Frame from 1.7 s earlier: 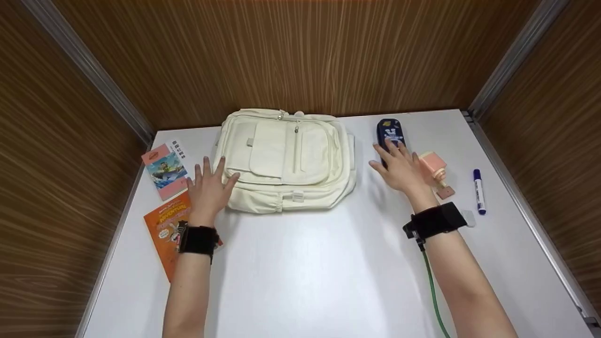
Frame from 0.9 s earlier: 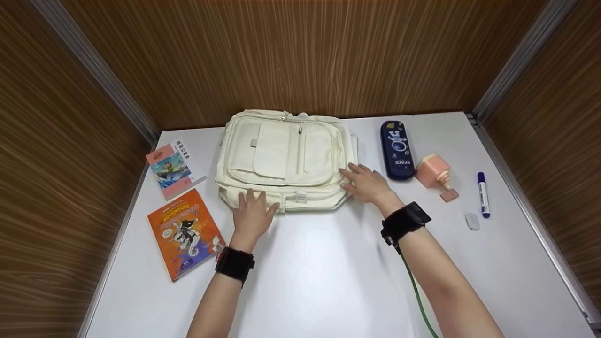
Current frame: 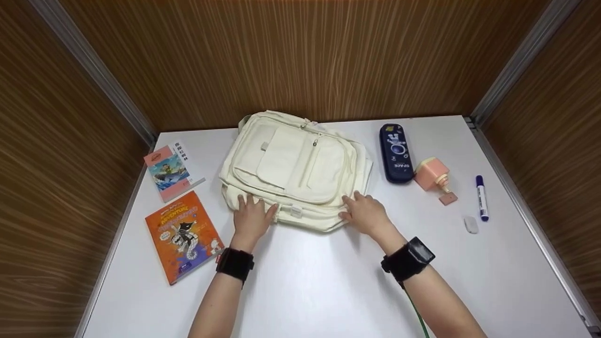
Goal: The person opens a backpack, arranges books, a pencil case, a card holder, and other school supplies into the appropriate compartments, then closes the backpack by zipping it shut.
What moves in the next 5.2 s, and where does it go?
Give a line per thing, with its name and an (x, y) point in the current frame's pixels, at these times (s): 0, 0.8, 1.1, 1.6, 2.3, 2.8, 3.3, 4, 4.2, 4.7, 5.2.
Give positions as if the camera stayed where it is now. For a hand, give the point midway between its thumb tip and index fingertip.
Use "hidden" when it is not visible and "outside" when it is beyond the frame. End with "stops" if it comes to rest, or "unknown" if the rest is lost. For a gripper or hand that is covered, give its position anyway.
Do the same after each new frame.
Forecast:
cream backpack: (295, 170) (309, 174) stops
left hand: (275, 203) (277, 191) (278, 194) (317, 210) (302, 210) (295, 203) (292, 202) (293, 202) (293, 201) (293, 202) (299, 199)
right hand: (347, 203) (340, 227) (347, 209) (352, 177) (341, 191) (329, 204) (336, 203) (376, 171) (376, 172) stops

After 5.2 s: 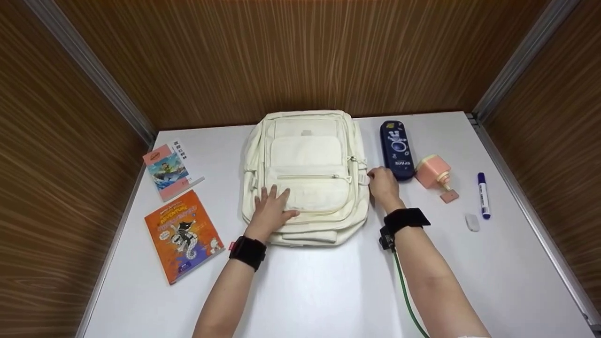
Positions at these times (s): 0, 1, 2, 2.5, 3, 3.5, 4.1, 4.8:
right hand: (374, 174) (375, 181) (375, 183) (374, 176) (370, 175) (376, 185) (379, 215) (377, 212)

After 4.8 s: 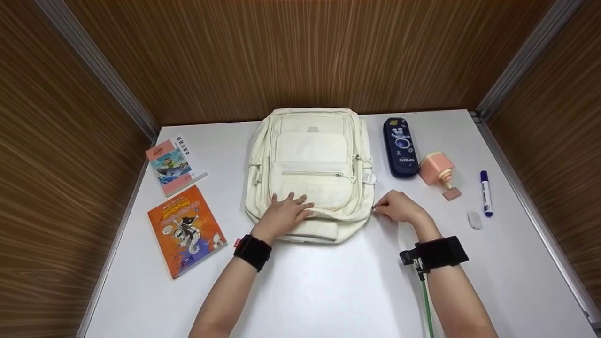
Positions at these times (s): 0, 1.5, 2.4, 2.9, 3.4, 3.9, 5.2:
left hand: (318, 206) (317, 201) (325, 211) (329, 219) (324, 218) (317, 219) (276, 215)
right hand: (380, 209) (339, 216) (329, 220) (329, 211) (330, 200) (334, 203) (336, 205)

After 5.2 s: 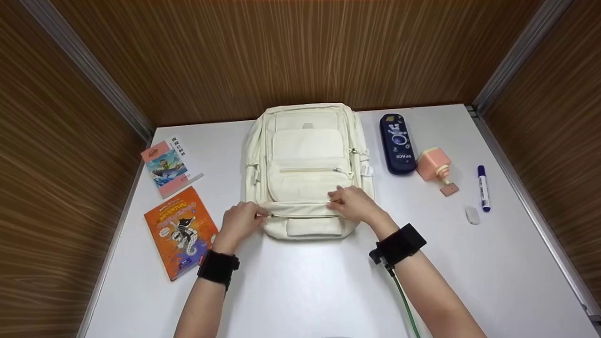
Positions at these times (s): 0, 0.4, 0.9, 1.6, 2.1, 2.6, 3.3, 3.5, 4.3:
left hand: (273, 215) (274, 223) (277, 223) (285, 219) (274, 216) (258, 213) (247, 195) (248, 189) (249, 170)
right hand: (334, 203) (317, 207) (305, 207) (314, 205) (315, 204) (316, 204) (315, 206) stops

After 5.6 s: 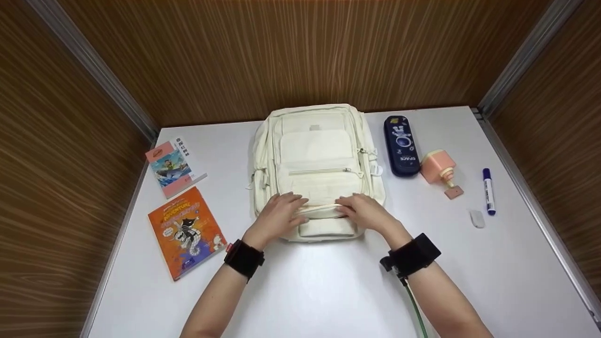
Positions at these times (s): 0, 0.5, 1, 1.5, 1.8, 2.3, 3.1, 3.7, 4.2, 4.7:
cream backpack: (317, 172) (319, 177) (317, 184) stops
orange cartoon book: (187, 233) (187, 233) (187, 233) (187, 233) (187, 233) (187, 233) (184, 232) (202, 219) (214, 207) hidden
left hand: (313, 207) (310, 208) (302, 194) (299, 163) (297, 164) (290, 153) (225, 196) (236, 202) (245, 204) unknown
right hand: (341, 204) (343, 209) (355, 196) (367, 169) (370, 161) (362, 150) (361, 158) (358, 161) stops

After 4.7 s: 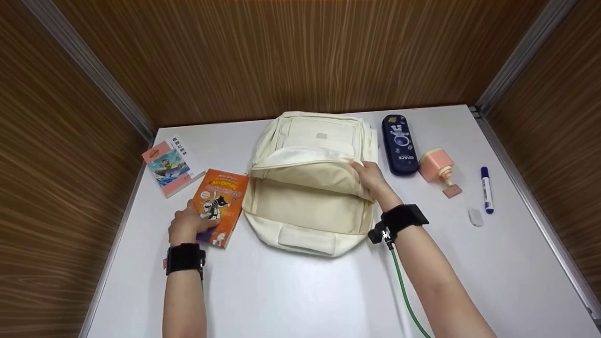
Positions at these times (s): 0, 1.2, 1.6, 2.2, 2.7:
orange cartoon book: hidden (217, 205) (215, 193) (198, 171) (212, 151)
right hand: (356, 163) (355, 164) (355, 164) (356, 161) (357, 151)

